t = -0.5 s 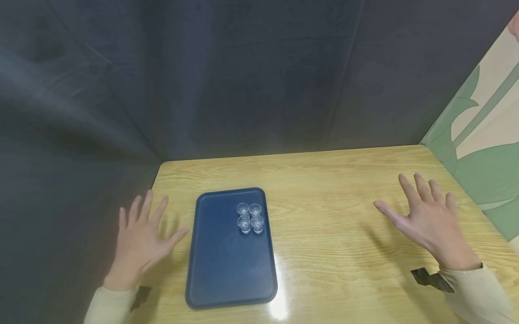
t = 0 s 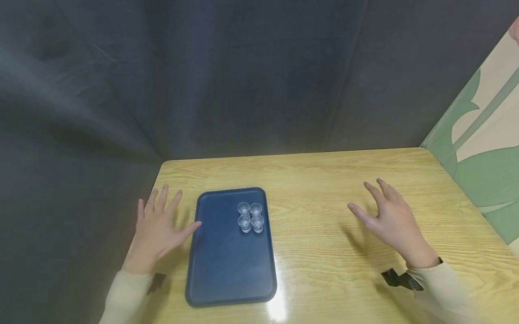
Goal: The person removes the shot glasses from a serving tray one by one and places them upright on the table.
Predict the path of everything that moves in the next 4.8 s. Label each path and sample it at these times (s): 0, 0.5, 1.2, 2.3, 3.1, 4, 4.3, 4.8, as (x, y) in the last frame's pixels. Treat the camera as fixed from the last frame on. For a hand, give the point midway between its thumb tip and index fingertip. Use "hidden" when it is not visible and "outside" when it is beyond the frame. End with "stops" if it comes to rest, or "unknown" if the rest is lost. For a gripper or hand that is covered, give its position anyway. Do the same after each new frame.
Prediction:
clear shot glass: (258, 224) (258, 224) (258, 224) (257, 222) (258, 223) (275, 217) (286, 213) (313, 206)
left hand: (195, 206) (213, 203) (231, 204) unknown
right hand: (364, 195) (313, 206) (270, 223) (264, 222) (264, 224) (281, 216) (292, 211) (319, 202)

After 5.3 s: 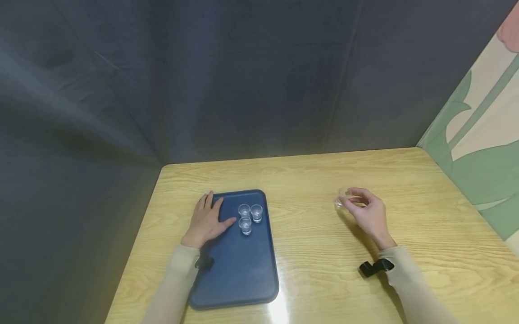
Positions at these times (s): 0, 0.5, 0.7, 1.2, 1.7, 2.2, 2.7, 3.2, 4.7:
clear shot glass: (342, 199) (372, 192) (378, 192) stops
right hand: (351, 194) (381, 189) (387, 189) (389, 190) (390, 189) (393, 183) (350, 186) (302, 202) (262, 214)

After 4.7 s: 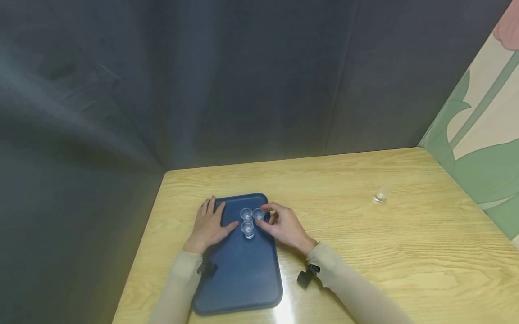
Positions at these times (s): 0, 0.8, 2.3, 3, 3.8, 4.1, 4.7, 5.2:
clear shot glass: (259, 216) (263, 213) (302, 203) (328, 197) (355, 193) (364, 191) stops
right hand: (264, 217) (268, 213) (308, 199) (335, 194) (364, 189) (372, 187) stops

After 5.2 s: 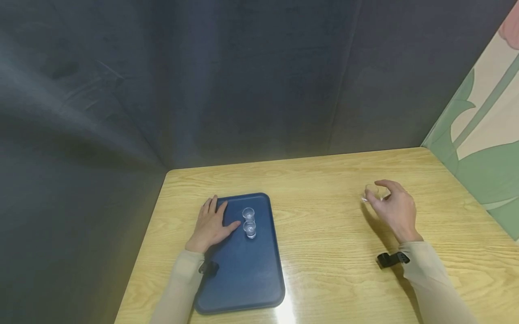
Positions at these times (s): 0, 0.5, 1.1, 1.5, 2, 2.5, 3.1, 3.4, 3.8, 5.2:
clear shot glass: (250, 230) (250, 230) (250, 230) (250, 230) (250, 230) (250, 228) (250, 228) (251, 227) (253, 226) (274, 217)
right hand: (376, 188) (347, 192) (310, 207) (284, 218) (264, 226) (256, 228) (256, 228) (256, 228) (259, 227) (278, 216)

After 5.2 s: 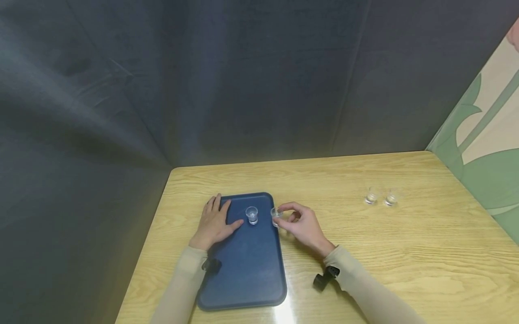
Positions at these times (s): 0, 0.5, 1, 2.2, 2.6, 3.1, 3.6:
clear shot glass: (277, 217) (287, 215) (297, 213) (345, 206) (363, 203) (384, 199) (384, 204)
right hand: (282, 216) (291, 212) (302, 209) (354, 202) (372, 199) (394, 197) (394, 201)

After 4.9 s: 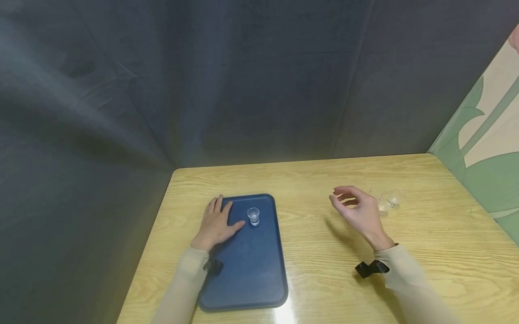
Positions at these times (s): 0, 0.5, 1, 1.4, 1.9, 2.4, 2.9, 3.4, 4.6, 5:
clear shot glass: (254, 216) (254, 216) (254, 216) (254, 216) (254, 215) (254, 216) (255, 215) (264, 216) (306, 210) (337, 205)
right hand: (339, 194) (306, 203) (281, 214) (268, 213) (260, 214) (259, 215) (261, 215) (269, 215) (313, 206) (345, 201)

